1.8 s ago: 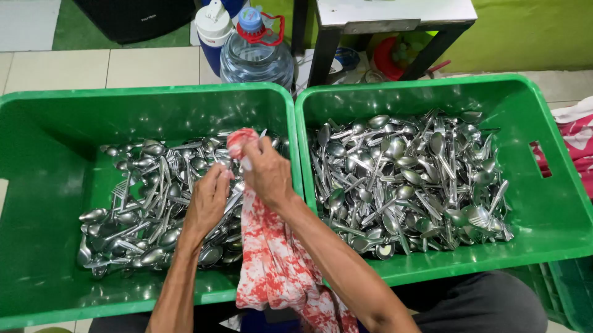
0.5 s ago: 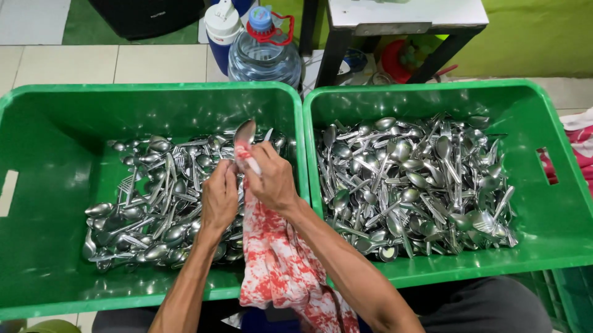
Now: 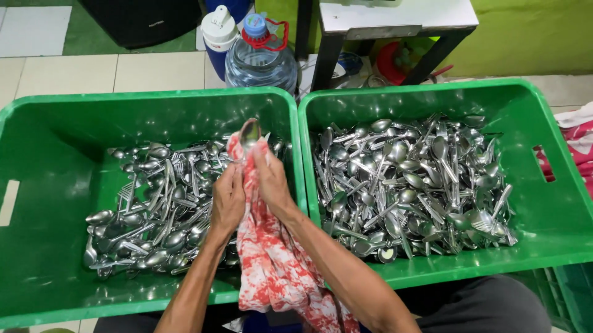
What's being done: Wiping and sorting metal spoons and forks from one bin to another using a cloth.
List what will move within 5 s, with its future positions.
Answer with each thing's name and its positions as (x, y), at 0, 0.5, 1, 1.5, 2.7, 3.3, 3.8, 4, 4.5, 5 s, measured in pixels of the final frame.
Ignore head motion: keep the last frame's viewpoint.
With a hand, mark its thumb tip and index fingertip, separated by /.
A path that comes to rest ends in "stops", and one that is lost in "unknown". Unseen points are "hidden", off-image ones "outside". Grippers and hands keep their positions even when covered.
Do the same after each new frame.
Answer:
red and white patterned cloth: (276, 252) (277, 257) (279, 262) (281, 271) (281, 260) (284, 284) (279, 287) (289, 295) (286, 287) (278, 288)
metal spoon: (246, 146) (230, 169) (185, 183) hidden (207, 185) (182, 180) (298, 114) hidden hidden hidden
left hand: (240, 172)/(247, 187) (228, 148)/(243, 134) (163, 143)/(185, 137) (203, 145)/(230, 138) (193, 141)/(203, 137) (146, 158)/(154, 161) (242, 130)/(250, 130) (318, 188)/(328, 176) (185, 140)/(189, 137) (260, 149)/(259, 151)
right hand: (254, 149)/(239, 153) (223, 181)/(229, 189) (243, 175)/(237, 183) (230, 179)/(221, 172) (250, 164)/(247, 159) (228, 209)/(216, 202) (234, 212)/(234, 208) (243, 220)/(237, 216) (250, 228)/(242, 219) (249, 227)/(246, 217)

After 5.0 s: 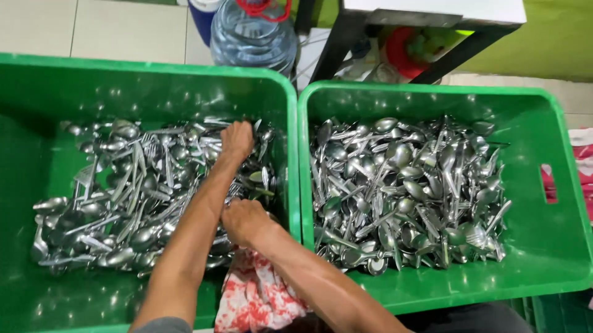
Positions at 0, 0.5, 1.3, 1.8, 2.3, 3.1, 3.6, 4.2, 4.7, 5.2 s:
red and white patterned cloth: (259, 294) (260, 290) (260, 270) (264, 266) (263, 272) (260, 266) (262, 264) (262, 279) (263, 289) (259, 278)
metal spoon: hidden hidden (214, 146) (232, 156) (229, 156) (226, 162) (230, 172) (234, 184) (169, 159) (181, 163)
left hand: (248, 136)/(246, 137) (194, 179)/(190, 172) (202, 173)/(217, 178) (216, 183)/(227, 194) (218, 185)/(226, 194) (211, 183)/(220, 190) (228, 187)/(227, 177) (206, 134)/(232, 123) (132, 130)/(158, 127) (132, 130)/(148, 115)
right hand: (232, 226)/(229, 214) (226, 222)/(221, 209) (254, 147)/(252, 133) (259, 134)/(257, 131) (241, 157)/(239, 155) (255, 138)/(250, 134) (238, 146)/(251, 128) (235, 155)/(242, 161) (206, 195)/(197, 182) (224, 168)/(232, 182)

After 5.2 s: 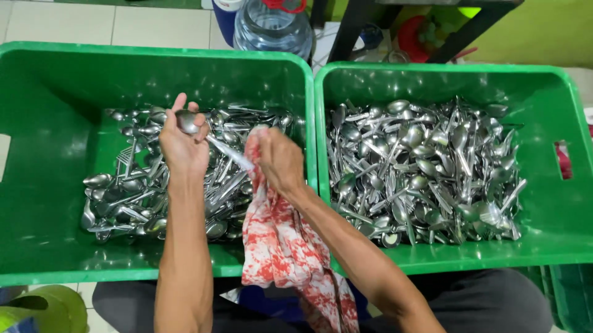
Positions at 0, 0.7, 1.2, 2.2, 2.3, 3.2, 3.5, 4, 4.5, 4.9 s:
red and white patterned cloth: (283, 239) (280, 257) (277, 251) (281, 263) (280, 265) (274, 256) (276, 253) (277, 251) (277, 253) (280, 225)
metal spoon: (211, 140) (211, 141) (235, 130) hidden hidden hidden hidden hidden hidden hidden
metal spoon: hidden hidden hidden hidden hidden hidden (193, 126) (197, 116) (195, 115) (232, 117)
left hand: (171, 107)/(184, 95) (173, 113)/(183, 106) (219, 59)/(226, 55) (351, 154)/(345, 144) (335, 129)/(333, 122) (233, 137)/(239, 132) (205, 119)/(203, 124) (181, 128)/(188, 124) (203, 142)/(203, 126) (225, 136)/(235, 143)
right hand: (252, 137)/(258, 153) (238, 159)/(231, 158) (242, 174)/(251, 177) (256, 208)/(259, 202) (252, 212)/(256, 205) (252, 212)/(254, 208) (248, 200)/(250, 191) (249, 197)/(247, 182) (248, 192)/(245, 178) (276, 116)/(277, 102)

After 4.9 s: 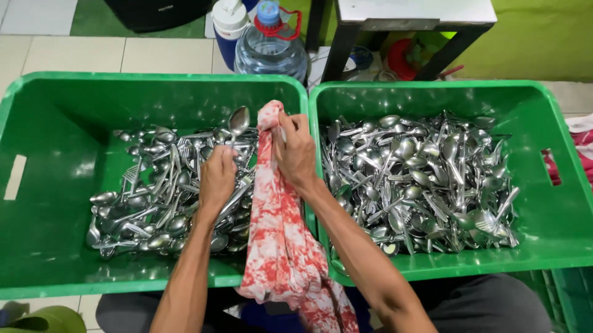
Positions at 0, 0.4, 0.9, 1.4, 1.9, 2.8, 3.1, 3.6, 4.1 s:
red and white patterned cloth: (281, 236) (280, 235) (278, 235) (278, 235) (278, 237) (279, 233) (278, 237) (280, 247) (278, 252)
metal spoon: (233, 135) hidden hidden hidden hidden (258, 138) (271, 132) (252, 129) (212, 153)
left hand: (227, 153)/(236, 159) (241, 161)/(247, 170) (241, 159)/(248, 165) (239, 159)/(246, 165) (239, 163)/(243, 163) (251, 157)/(258, 166) (255, 158)/(258, 162) (233, 140)/(233, 128) (198, 129)/(208, 116)
right hand: (275, 132)/(275, 119) (256, 130)/(258, 124) (268, 121)/(272, 108) (254, 134)/(253, 131) (260, 133)/(260, 125) (270, 122)/(257, 116) (267, 123)/(264, 125) (243, 136)/(245, 148) (230, 173)/(237, 187)

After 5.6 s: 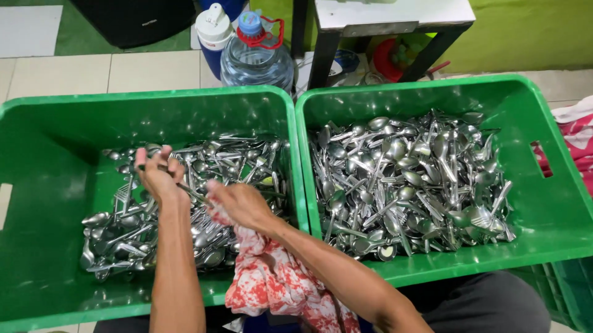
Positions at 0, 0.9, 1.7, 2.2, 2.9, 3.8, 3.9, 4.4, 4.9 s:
red and white patterned cloth: (274, 277) (273, 277) (276, 278) (271, 269) (273, 276) (271, 267) (271, 261) (273, 267) (272, 273)
metal spoon: (183, 187) hidden (175, 184) (180, 179) (187, 173) (201, 180) (203, 181) (212, 185) (201, 184)
left hand: (157, 154)/(154, 146) (195, 158)/(213, 144) (129, 151)/(147, 136) (204, 142)/(238, 134) (150, 150)/(163, 146) (237, 152)/(247, 144) (238, 152)/(233, 132) (194, 146)/(198, 138) (195, 144)/(229, 143)
right hand: (214, 190)/(228, 210) (215, 181)/(208, 174) (206, 209)/(207, 224) (223, 168)/(219, 158) (212, 201)/(218, 195) (232, 163)/(229, 142) (231, 167)/(227, 146) (217, 197)/(214, 191) (220, 176)/(218, 168)

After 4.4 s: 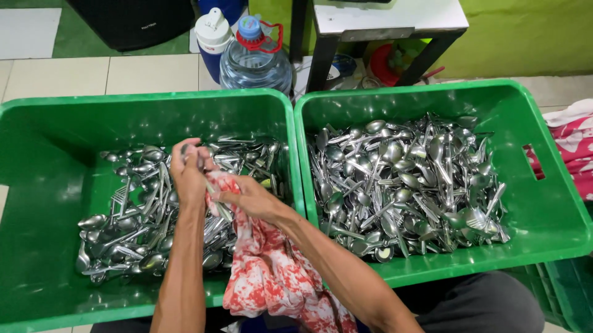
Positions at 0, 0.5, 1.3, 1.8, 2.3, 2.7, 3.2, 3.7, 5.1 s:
metal spoon: (209, 185) (198, 184) (183, 182) (196, 178) (193, 183) (190, 187) (187, 186) (184, 185) hidden
left hand: (191, 146)/(196, 138) (193, 144)/(227, 143) (154, 154)/(160, 154) (172, 141)/(184, 126) (220, 152)/(223, 140) (154, 148)/(158, 147) (199, 145)/(214, 136) (137, 146)/(135, 147) unknown
right hand: (215, 197)/(211, 191) (218, 177)/(216, 168) (213, 203)/(213, 193) (231, 173)/(223, 163) (233, 170)/(230, 155) (211, 217)/(212, 213) (216, 179)/(212, 161) (219, 214)/(223, 209) (231, 214)/(234, 211)

